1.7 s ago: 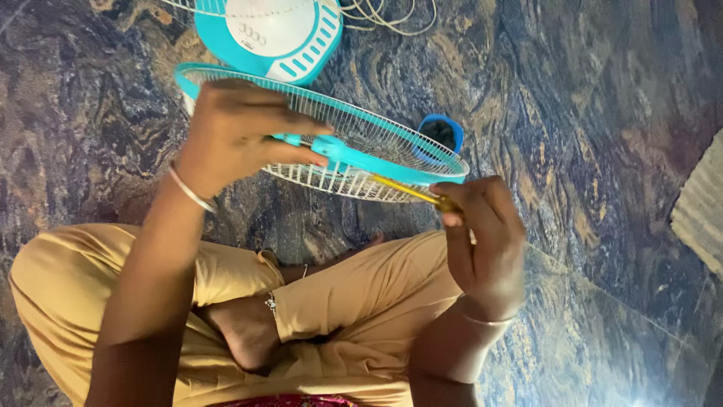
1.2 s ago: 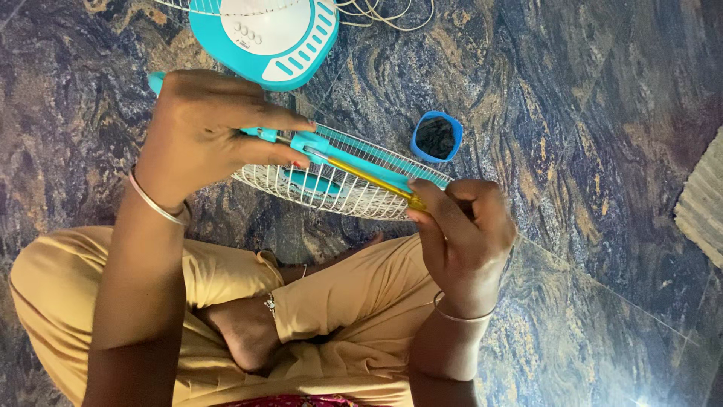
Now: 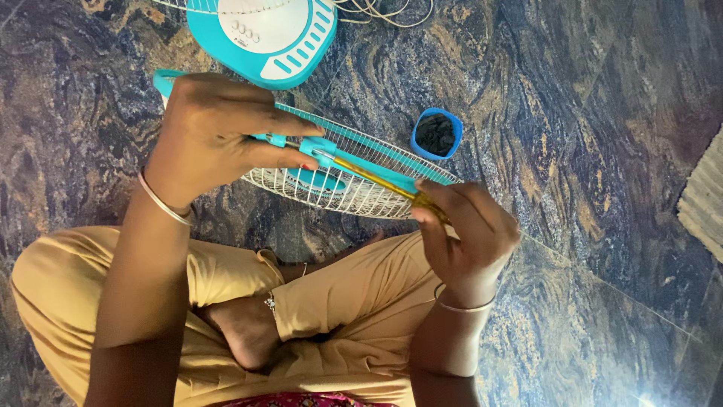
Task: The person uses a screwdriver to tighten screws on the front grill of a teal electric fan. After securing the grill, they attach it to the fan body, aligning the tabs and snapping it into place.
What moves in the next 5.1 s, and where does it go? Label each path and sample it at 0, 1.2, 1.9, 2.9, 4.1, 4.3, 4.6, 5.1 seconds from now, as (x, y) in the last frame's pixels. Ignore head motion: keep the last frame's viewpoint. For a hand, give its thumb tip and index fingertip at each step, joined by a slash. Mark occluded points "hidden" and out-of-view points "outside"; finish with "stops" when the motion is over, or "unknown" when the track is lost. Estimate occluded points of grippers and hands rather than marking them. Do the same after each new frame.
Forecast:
yellow screwdriver: (398, 189) (397, 192) (402, 192) (398, 196) (417, 199) (424, 187) (424, 179) (462, 169)
teal plastic fan rim ring: (314, 139) (317, 141) (317, 140) (316, 141) (278, 149) (287, 148) (287, 144) (293, 150)
white wire front fan grill: (313, 168) (317, 167) (319, 168) (316, 167) (279, 197) (285, 188) (288, 179) (299, 177)
left hand: (309, 170)/(313, 128) (312, 166)/(314, 130) (316, 173)/(317, 133) (315, 167)/(315, 128) (300, 169)/(302, 139) (313, 163)/(314, 127) (302, 91)/(302, 104) (301, 114)/(303, 107)
right hand: (405, 201)/(424, 181) (413, 205)/(424, 187) (422, 192)/(427, 187) (409, 208)/(424, 197) (360, 220)/(397, 229) (368, 211)/(401, 223) (368, 204)/(405, 217) (390, 189)/(432, 209)

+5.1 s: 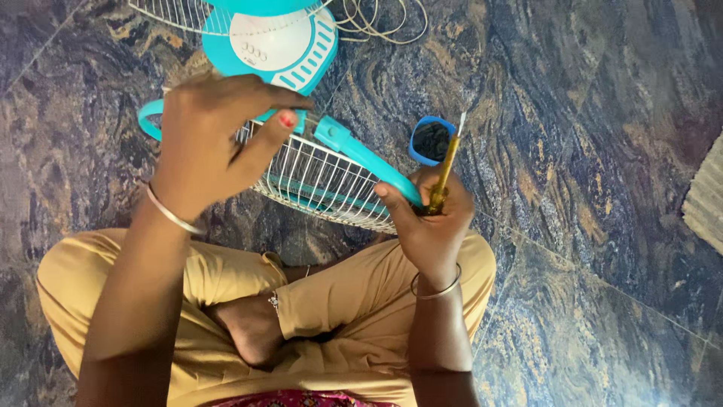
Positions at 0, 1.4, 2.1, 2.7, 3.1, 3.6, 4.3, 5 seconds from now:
yellow screwdriver: (447, 165) (452, 166) (457, 174) (460, 189) (458, 177) (445, 163) (409, 153) (441, 159)
teal plastic fan rim ring: (288, 149) (288, 156) (289, 163) (288, 159) (289, 155) (287, 157) (290, 171) (293, 164)
white wire front fan grill: (294, 174) (291, 186) (291, 193) (290, 190) (291, 188) (287, 189) (290, 200) (290, 194)
left hand: (291, 114)/(295, 110) (276, 110)/(285, 103) (279, 126)/(303, 118) (260, 115)/(298, 115) (289, 107)/(300, 105) (294, 121)/(303, 118) (330, 167)/(321, 141) (316, 159)/(320, 134)
right hand: (381, 186)/(422, 204) (397, 164)/(428, 177) (395, 182)/(434, 196) (397, 190)/(435, 207) (393, 176)/(433, 192) (391, 181)/(410, 175) (387, 196)/(403, 183) (456, 168)/(454, 180)

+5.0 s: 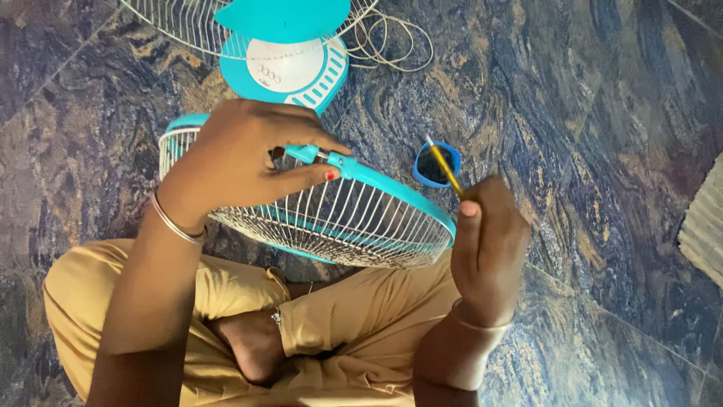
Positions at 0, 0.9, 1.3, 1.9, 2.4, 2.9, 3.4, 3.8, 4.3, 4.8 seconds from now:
yellow screwdriver: (454, 184) (414, 208) (414, 208) (416, 208) (416, 203) (418, 211) (417, 214) (416, 213) (415, 216) (423, 220)
left hand: (334, 180)/(338, 156) (335, 191)/(347, 168) (333, 191)/(345, 169) (335, 194)/(348, 176) (336, 187)/(346, 168) (339, 187)/(345, 169) (339, 188)/(347, 169) (342, 192)/(349, 169) stops
right hand: (469, 194)/(466, 204) (424, 211)/(429, 206) (422, 210)/(429, 202) (417, 211)/(432, 205) (422, 211)/(430, 198) (432, 223)/(441, 207) (417, 224)/(436, 210) (424, 218)/(438, 213) (421, 224)/(426, 207) (437, 221)/(448, 221)

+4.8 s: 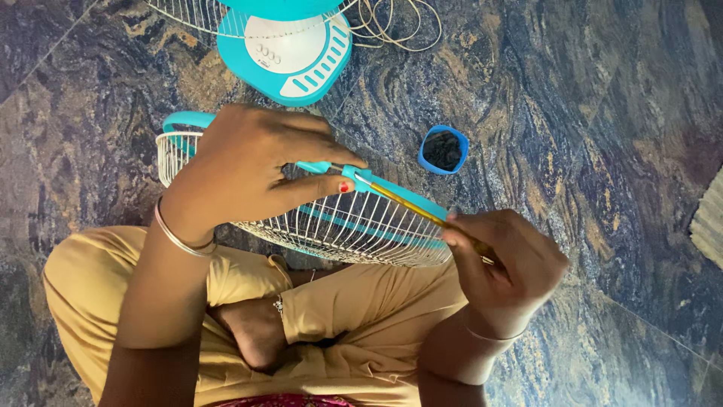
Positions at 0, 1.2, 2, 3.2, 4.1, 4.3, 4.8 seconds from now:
yellow screwdriver: (430, 217) (429, 205) (424, 203) (432, 213) (426, 217) (422, 216) (412, 218)
teal plastic fan rim ring: (316, 183) (312, 180) (310, 177) (311, 183) (309, 183) (309, 183) (297, 184)
white wire front fan grill: (310, 213) (306, 209) (305, 207) (305, 212) (303, 212) (303, 211) (293, 215)
left hand: (349, 188)/(357, 165) (340, 182)/(345, 158) (339, 179)/(345, 155) (346, 186)/(353, 162) (340, 187)/(347, 163) (340, 187)/(347, 162) (297, 189)/(309, 168)
right hand: (445, 218)/(457, 218) (442, 221)/(463, 211) (436, 217)/(464, 206) (451, 215)/(469, 220) (440, 222)/(451, 215) (441, 216)/(441, 216) (448, 222)/(437, 224)

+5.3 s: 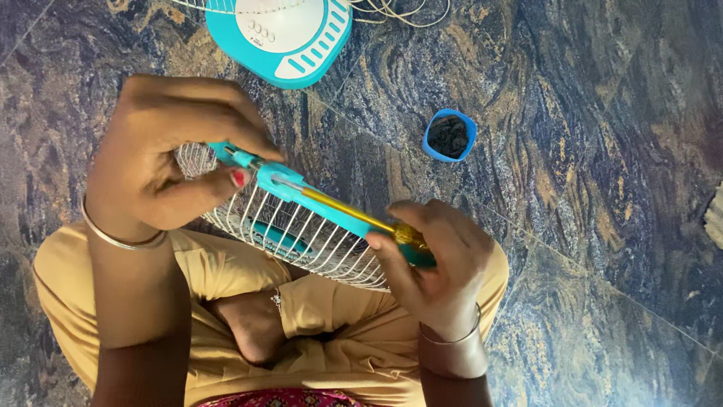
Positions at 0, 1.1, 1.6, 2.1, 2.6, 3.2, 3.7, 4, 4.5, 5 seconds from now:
yellow screwdriver: (359, 215) (366, 204) (377, 198) (357, 217) (410, 195) (367, 180) (359, 210) (411, 199) (350, 212) (355, 208)
teal plastic fan rim ring: (282, 187) (288, 181) (291, 185) (283, 195) (315, 188) (302, 163) (313, 179) (324, 178) (341, 158) (317, 157)
white wire front fan grill: (282, 224) (287, 221) (291, 222) (286, 236) (340, 150) (302, 208) (300, 220) (307, 206) (311, 173) (311, 173)
left hand: (235, 170)/(265, 153) (274, 145)/(282, 147) (279, 159)/(298, 153) (296, 215)/(296, 181) (303, 202)/(299, 181) (293, 203)/(289, 176) (287, 214)/(290, 182) (291, 206)/(281, 176) (272, 236)/(267, 225) (289, 246)/(281, 229)
right hand: (369, 231)/(394, 211) (377, 219)/(401, 201) (385, 211)/(408, 196) (373, 233)/(399, 209) (441, 217)/(443, 204) (396, 203)/(407, 187) (396, 234)/(408, 216) (432, 225)/(441, 207) (367, 228)/(369, 206) (369, 220)/(368, 207)

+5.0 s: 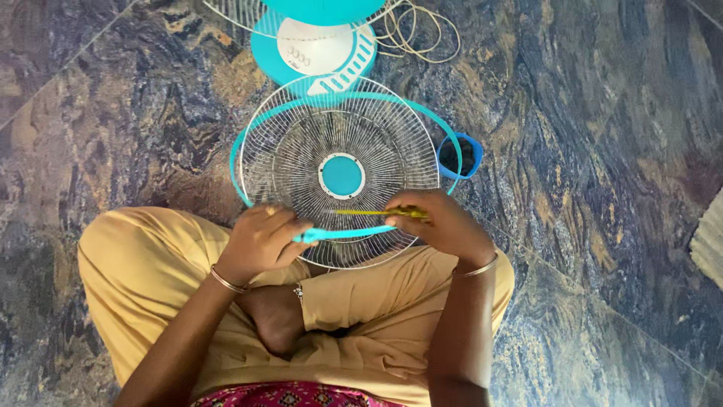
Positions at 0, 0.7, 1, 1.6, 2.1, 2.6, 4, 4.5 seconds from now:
yellow screwdriver: (375, 213) (425, 212) (409, 234) (404, 240) (411, 239) (417, 236) (420, 226) (427, 218)
teal plastic fan rim ring: (346, 165) (338, 176) (345, 204) (337, 209) (339, 208) (343, 203) (342, 197) (342, 192)
left hand: (313, 244)/(307, 227) (326, 224)/(321, 182) (325, 222)/(323, 177) (328, 234)/(333, 190) (329, 230)/(334, 188) (342, 226)/(340, 187) (347, 215)/(342, 182) (351, 208)/(344, 177)
right hand: (388, 224)/(387, 213) (429, 225)/(449, 199) (419, 251)/(436, 224) (411, 260)/(430, 234) (412, 253)/(428, 237) (430, 234)/(460, 241) (430, 239)/(449, 230) (440, 222)/(453, 211)

